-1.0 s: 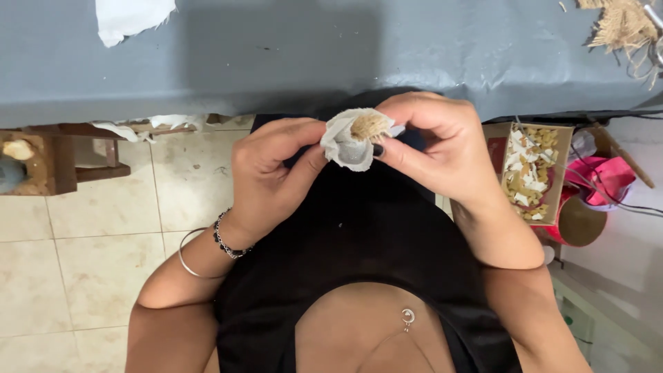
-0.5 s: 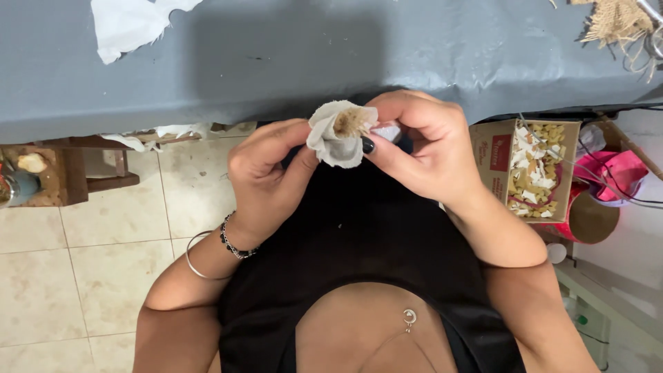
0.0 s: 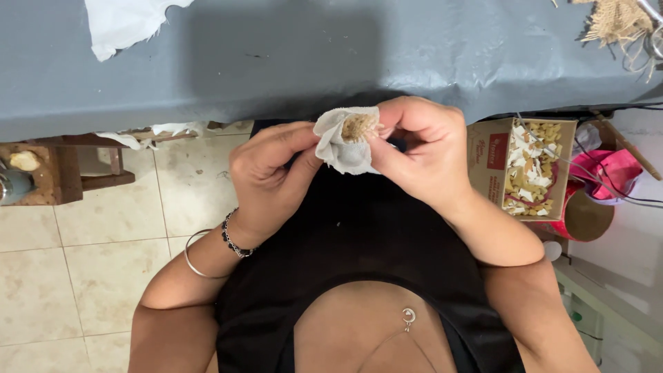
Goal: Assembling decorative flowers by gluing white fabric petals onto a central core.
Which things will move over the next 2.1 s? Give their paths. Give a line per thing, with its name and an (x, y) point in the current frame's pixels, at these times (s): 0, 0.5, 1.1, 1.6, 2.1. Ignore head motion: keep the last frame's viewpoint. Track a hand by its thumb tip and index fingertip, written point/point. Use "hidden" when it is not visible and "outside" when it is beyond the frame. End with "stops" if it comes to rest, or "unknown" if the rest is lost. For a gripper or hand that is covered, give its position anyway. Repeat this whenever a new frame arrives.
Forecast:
left hand: (325, 143)/(326, 134) (325, 142)/(328, 132) (321, 152)/(324, 143) (330, 155)/(336, 132) (333, 161)/(333, 147)
right hand: (357, 134)/(366, 133) (344, 154)/(355, 125) (343, 148)/(353, 134) (357, 162)/(355, 139) (360, 155)/(357, 141)

